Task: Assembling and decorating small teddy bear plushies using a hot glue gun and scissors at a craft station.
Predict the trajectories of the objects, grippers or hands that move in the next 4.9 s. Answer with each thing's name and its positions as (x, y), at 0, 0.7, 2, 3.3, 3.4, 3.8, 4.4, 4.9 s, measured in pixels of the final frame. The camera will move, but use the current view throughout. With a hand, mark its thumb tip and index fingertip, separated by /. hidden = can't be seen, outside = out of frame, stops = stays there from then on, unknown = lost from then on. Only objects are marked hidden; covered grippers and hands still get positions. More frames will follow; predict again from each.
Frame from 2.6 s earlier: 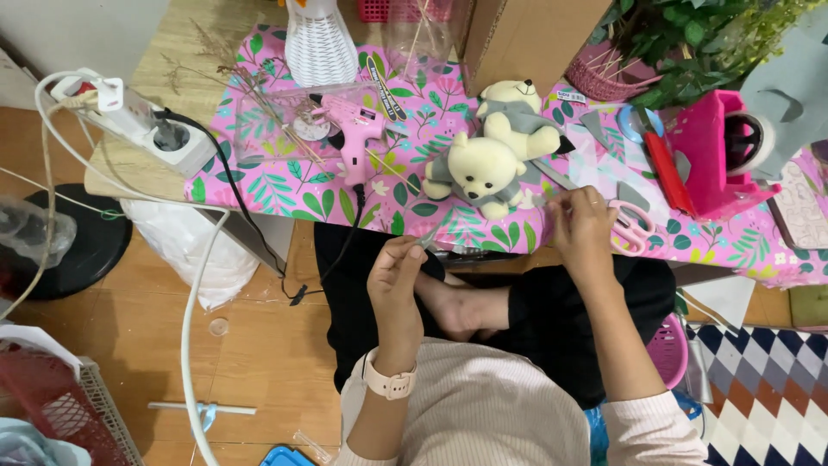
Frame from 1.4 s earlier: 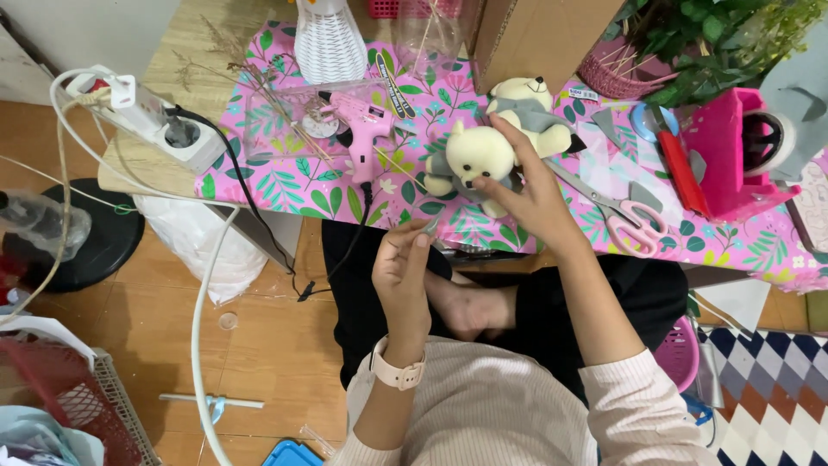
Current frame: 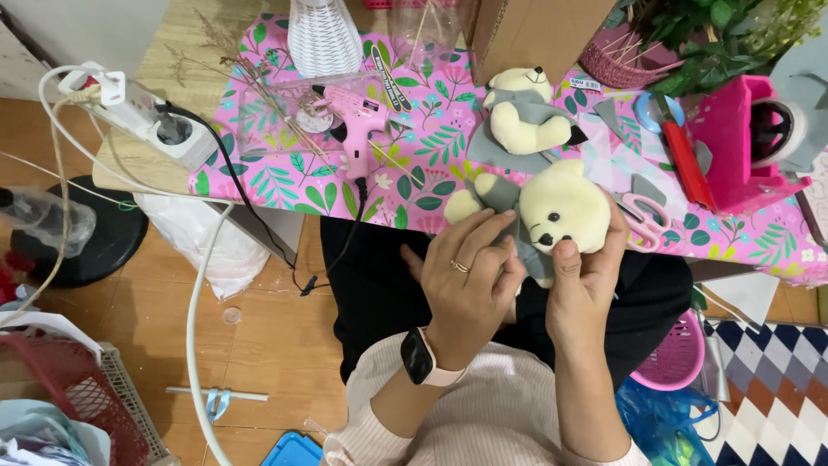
cream teddy bear in gray shirt: (543, 220) (547, 223) (530, 264) (523, 250) (524, 249) (488, 218) (483, 140) (490, 153)
left hand: (506, 236)/(511, 250) (510, 236)/(514, 249) (513, 284)/(506, 254) (516, 271)/(502, 241) (516, 271)/(501, 241) (485, 258)/(460, 224) (463, 165)/(448, 143) (469, 178)/(452, 141)
right hand: (573, 241)/(602, 193) (576, 246)/(607, 199) (563, 263)/(567, 219) (534, 265)/(583, 223) (527, 271)/(587, 222) (597, 245)/(597, 211) (563, 199)/(572, 217) (551, 193)/(558, 192)

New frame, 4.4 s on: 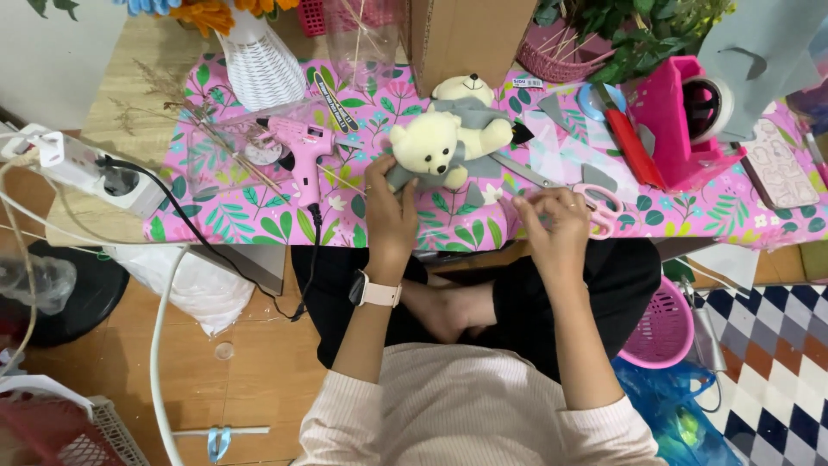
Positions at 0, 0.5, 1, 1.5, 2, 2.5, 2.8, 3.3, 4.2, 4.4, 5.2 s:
pink hot glue gun: (303, 146) (303, 146) (303, 146) (303, 146) (283, 148) (292, 110) (290, 158) (415, 292) (453, 303) (454, 303) (384, 231)
small gray fabric strip: hidden hidden hidden (387, 281) (217, 317) (214, 306) (213, 307) (244, 306) (336, 296) (335, 296) (295, 326)
left hand: (410, 179)/(392, 160) (419, 191)/(395, 158) (412, 251)/(396, 227) (389, 278)/(390, 271) (229, 317)/(230, 317) (226, 313)/(231, 314) (219, 315)/(231, 311) (258, 314)/(255, 314) (345, 307)/(341, 303) (345, 308)/(342, 302) (300, 333)/(308, 334)
right hand: (514, 200)/(526, 215) (506, 194)/(512, 192) (509, 200)/(513, 203) (405, 283)/(404, 252) (258, 197)/(289, 176) (272, 158)/(300, 137) (240, 233)/(263, 217) (391, 329)/(398, 336) (432, 338)/(421, 329) (435, 337)/(423, 327) (380, 273)/(394, 270)

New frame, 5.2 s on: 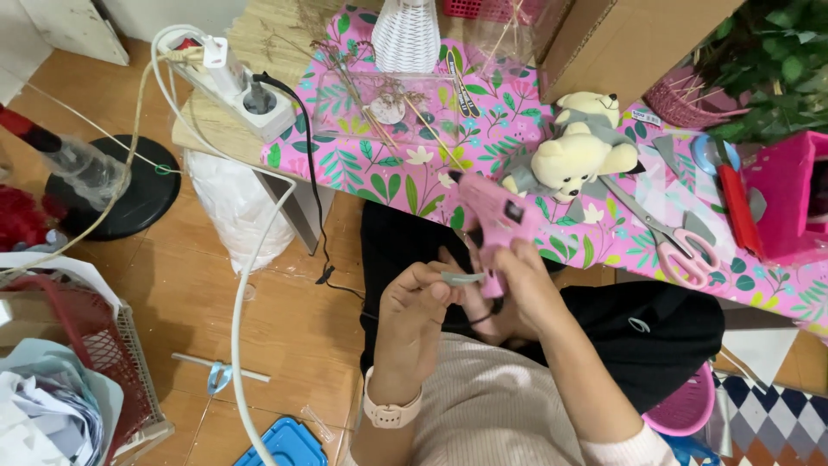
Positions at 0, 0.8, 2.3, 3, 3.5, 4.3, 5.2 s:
pink hot glue gun: (498, 217) (416, 121) stops
small gray fabric strip: (462, 277) (436, 276) (649, 346) (622, 328) (620, 326) (640, 299) (647, 300)
left hand: (443, 286)/(445, 290) (422, 275)/(430, 287) (639, 325)/(638, 327) (619, 312)/(607, 323) (609, 314)/(601, 327) (596, 301)/(603, 298) (556, 232)/(541, 168)
right hand: (488, 256)/(499, 256) (441, 175)/(425, 156) (677, 350)/(666, 346) (639, 331)/(650, 318) (636, 320)/(641, 308) (645, 306)/(646, 304) (646, 310)/(647, 309)

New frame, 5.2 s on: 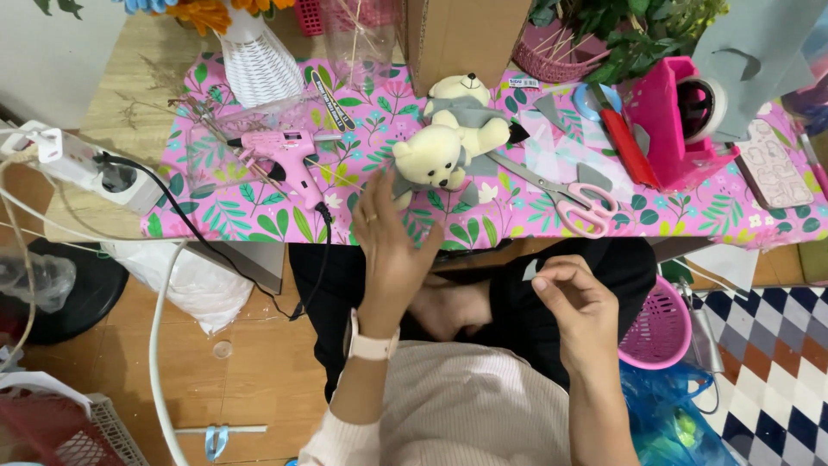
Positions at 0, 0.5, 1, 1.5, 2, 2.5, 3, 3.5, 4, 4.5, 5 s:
cream teddy bear in gray shirt: (427, 162) (426, 145) (429, 164) (475, 243) (495, 274) (492, 275) (436, 184) (427, 150) (431, 157) stops
small gray fabric strip: (530, 269) (539, 268) (550, 276) (555, 284) (526, 291) (523, 291) (556, 273) (566, 259) (622, 245) (582, 145) (549, 159)
left hand: (435, 226)/(393, 171) (430, 173)/(397, 142) (425, 176)/(401, 158) (481, 278)/(439, 220) (496, 304)/(487, 249) (491, 305)/(483, 251) (439, 212)/(406, 173) (420, 175)/(395, 137) (400, 196)/(357, 144) (436, 229)/(423, 200) (409, 240)/(395, 215)
right hand: (532, 279)/(532, 277) (538, 275)/(539, 275) (550, 284)/(552, 281) (557, 291)/(561, 287) (530, 301)/(530, 299) (528, 298)/(527, 296) (561, 281)/(561, 278) (571, 270)/(572, 268) (623, 257)/(627, 258) (593, 154)/(598, 149) (567, 162)/(570, 159)

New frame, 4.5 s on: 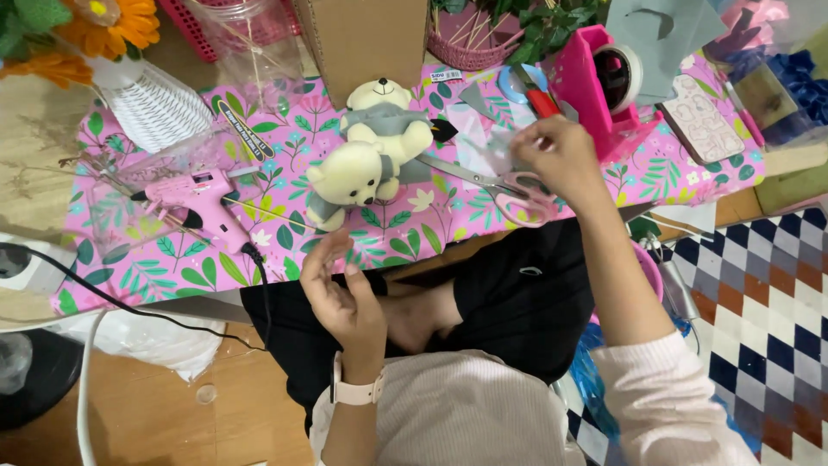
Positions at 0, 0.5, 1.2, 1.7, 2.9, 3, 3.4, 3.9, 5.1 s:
pink-handled scissors: (497, 186) (497, 186) (497, 186) (497, 186) (488, 185) (489, 184) (507, 182) (502, 316) (487, 315)
small gray fabric strip: (502, 140) (475, 157) (467, 162) stops
triangular gray fabric scrap: (474, 97) (474, 97) (474, 97) (479, 129) (416, 248) (416, 249) (417, 246) (406, 237) (421, 243)
left hand: (350, 265)/(328, 238) (322, 282)/(302, 258) (315, 300)/(301, 275) (397, 284)/(412, 264) (411, 253)/(411, 250) (402, 250)/(407, 249) (405, 256)/(405, 250) (395, 252)/(393, 260) (407, 259)/(413, 262)
right hand: (513, 148)/(518, 141) (493, 158)/(495, 154) (492, 107)/(494, 121) (484, 131)/(485, 132) (507, 210)/(493, 179) (510, 213)/(497, 180) (524, 210)/(515, 181) (532, 379)/(493, 322) (491, 359)/(471, 308)

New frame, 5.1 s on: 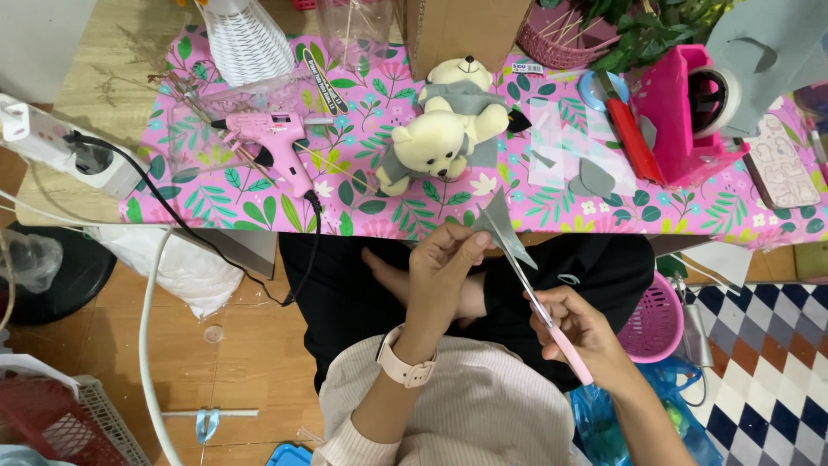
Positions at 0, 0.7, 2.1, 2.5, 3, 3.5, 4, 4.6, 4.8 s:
pink-handled scissors: (541, 311) (541, 306) (540, 307) (540, 308) (537, 308) (536, 308) (564, 288) (581, 270) (584, 268)
triangular gray fabric scrap: (501, 225) (502, 225) (494, 225) (494, 226) (493, 228) (493, 228) (537, 200) (566, 178) (568, 175)
left hand: (485, 237)/(489, 242) (487, 235)/(487, 243) (482, 236)/(481, 244) (481, 236)/(478, 243) (480, 237)/(478, 241) (481, 236)/(479, 241) (521, 203)/(519, 202) (551, 182)/(549, 182) (552, 179)/(552, 180)
right hand: (544, 353)/(528, 301) (540, 348)/(532, 300) (538, 347)/(530, 298) (532, 345)/(531, 300) (529, 344)/(529, 301) (531, 344)/(528, 302) (554, 318)/(556, 281) (574, 293)/(576, 265) (577, 288)/(579, 262)

